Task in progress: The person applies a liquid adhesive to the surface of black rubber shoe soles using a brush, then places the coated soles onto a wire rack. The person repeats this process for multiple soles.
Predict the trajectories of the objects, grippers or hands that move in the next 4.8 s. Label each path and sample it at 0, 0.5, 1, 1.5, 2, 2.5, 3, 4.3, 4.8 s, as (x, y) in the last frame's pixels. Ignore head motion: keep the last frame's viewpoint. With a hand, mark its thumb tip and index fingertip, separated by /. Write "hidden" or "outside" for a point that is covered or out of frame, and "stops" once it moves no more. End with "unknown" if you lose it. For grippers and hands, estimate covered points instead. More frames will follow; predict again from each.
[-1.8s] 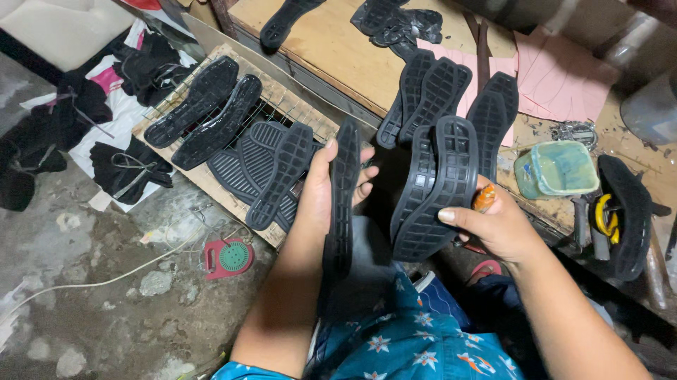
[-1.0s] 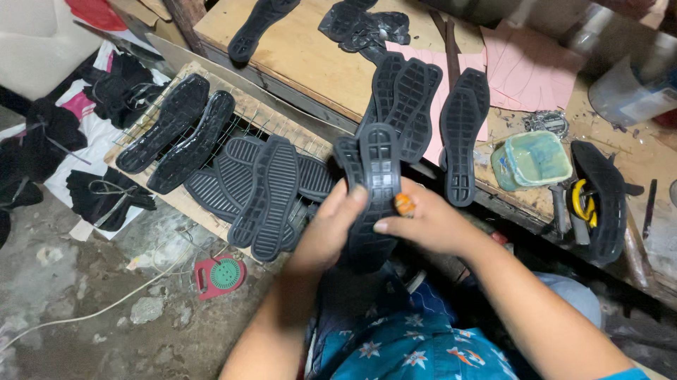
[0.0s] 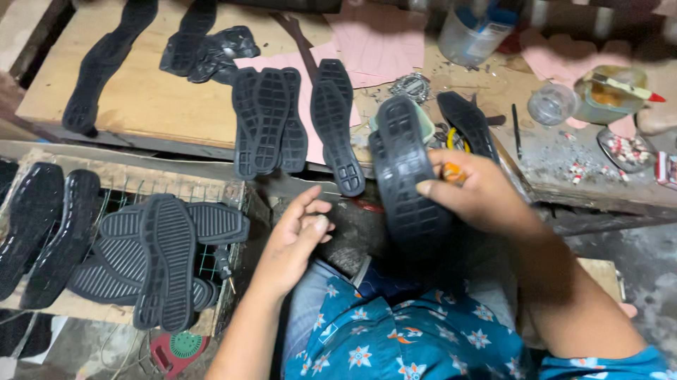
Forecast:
orange-handled brush: (453, 172) (577, 80) (552, 115) (479, 162) (322, 223) (319, 236) (323, 263) (363, 247) (351, 246)
pair of black rubber soles: (407, 174) (547, 110) (520, 123) (508, 136) stops
square-toed black rubber soles: (166, 261) (166, 261) (168, 244) (175, 245) (173, 232) (190, 232) (290, 171) (291, 222) (289, 227)
left hand: (321, 223)/(320, 191) (280, 232)/(270, 206) (204, 259)/(178, 248) (183, 283)/(128, 287) (189, 281)/(130, 277) (185, 272)/(170, 247) (306, 235)/(294, 194) (222, 249)/(298, 212) (255, 247)/(295, 208)
right hand: (425, 192)/(415, 176) (557, 103)/(553, 96) (528, 132)/(542, 119) (452, 167)/(440, 157) (298, 235)/(292, 226) (293, 255)/(285, 242) (305, 266)/(294, 232) (338, 263)/(318, 233) (326, 266)/(314, 240)

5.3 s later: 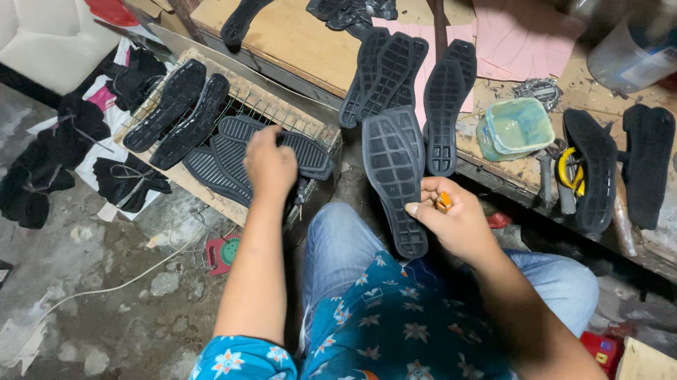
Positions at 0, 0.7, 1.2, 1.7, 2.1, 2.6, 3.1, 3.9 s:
orange-handled brush: (443, 201) (429, 203) (422, 205) (418, 204) (421, 199) (436, 196) (453, 192) (455, 193)
square-toed black rubber soles: (396, 179) (383, 188) (376, 193) (374, 195) (376, 193) (389, 183) (403, 174) (406, 172)
stack of black rubber soles: (233, 161) (233, 161) (239, 183) (239, 177) (193, 177) (229, 181) (329, 180) (349, 188)
black rubber sole: (212, 175) (212, 175) (208, 167) (212, 163) (168, 178) (219, 181) (302, 169) (307, 168)
left hand: (283, 146)/(276, 128) (222, 160)/(190, 174) (249, 168)/(216, 166) (249, 167)/(212, 160) (202, 172)/(165, 175) (210, 169)/(244, 156) (330, 185)/(353, 158) (328, 187)/(347, 168)
right hand: (412, 210)/(413, 190) (399, 212)/(396, 192) (392, 214)/(388, 195) (390, 213)/(384, 196) (392, 209)/(387, 192) (405, 204)/(402, 186) (423, 195)/(417, 178) (425, 196)/(417, 176)

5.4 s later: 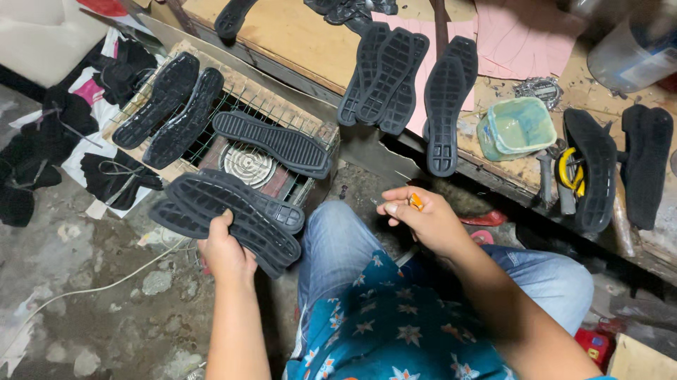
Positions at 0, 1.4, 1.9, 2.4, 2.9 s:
orange-handled brush: (416, 202) (451, 203) (479, 197) (462, 198) (431, 202)
stack of black rubber soles: (233, 218) (398, 197) (427, 190) (410, 188) (390, 192)
black rubber sole: (190, 222) (348, 179) (349, 196) (348, 212) (354, 211)
left hand: (228, 214)/(218, 197) (361, 184)/(381, 167) (305, 163)/(366, 148) (357, 202)/(365, 179) (384, 213)/(383, 203)
right hand: (391, 206)/(384, 198) (418, 210)/(413, 186) (445, 201)/(445, 179) (428, 205)/(428, 183) (404, 221)/(398, 187)

